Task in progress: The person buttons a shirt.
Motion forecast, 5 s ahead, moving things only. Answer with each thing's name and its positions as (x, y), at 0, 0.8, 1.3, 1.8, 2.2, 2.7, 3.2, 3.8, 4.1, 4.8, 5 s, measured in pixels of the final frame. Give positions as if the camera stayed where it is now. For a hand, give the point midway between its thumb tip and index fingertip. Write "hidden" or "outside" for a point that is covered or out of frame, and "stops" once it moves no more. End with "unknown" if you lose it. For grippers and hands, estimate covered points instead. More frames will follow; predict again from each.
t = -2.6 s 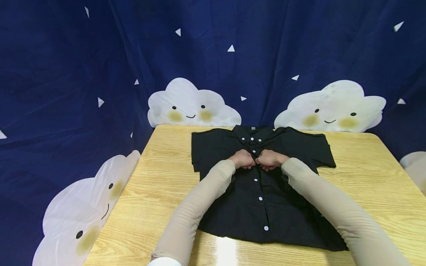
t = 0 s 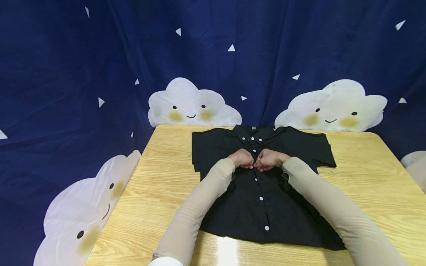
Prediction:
left hand: (254, 163) (255, 164) (254, 164) (253, 163) (253, 164) (253, 168) (254, 177) (255, 175) (255, 177) (257, 180) (258, 182)
right hand: (258, 167) (259, 167) (259, 167) (259, 167) (259, 168) (262, 172) (263, 177) (259, 181) (261, 181) stops

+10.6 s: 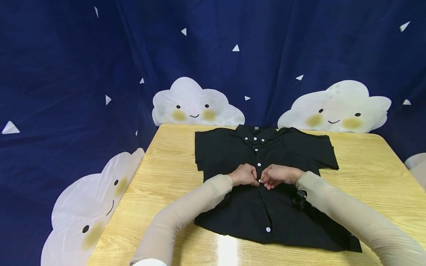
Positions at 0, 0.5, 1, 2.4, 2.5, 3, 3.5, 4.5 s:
left hand: (258, 182) (259, 184) (257, 190) (262, 198) (263, 199) stops
right hand: (264, 182) (267, 187) (267, 191) (269, 199) (270, 199) (270, 200) stops

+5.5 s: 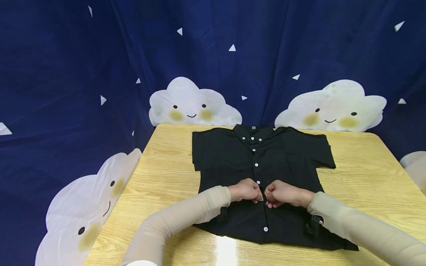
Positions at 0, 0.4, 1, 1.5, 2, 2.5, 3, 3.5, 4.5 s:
left hand: (263, 200) (262, 200) (262, 198) (260, 198) (260, 201) (260, 201) (259, 201) (257, 201) (258, 218)
right hand: (269, 200) (267, 202) (266, 202) (267, 202) (266, 202) (266, 202) (268, 204) (268, 208) (269, 228)

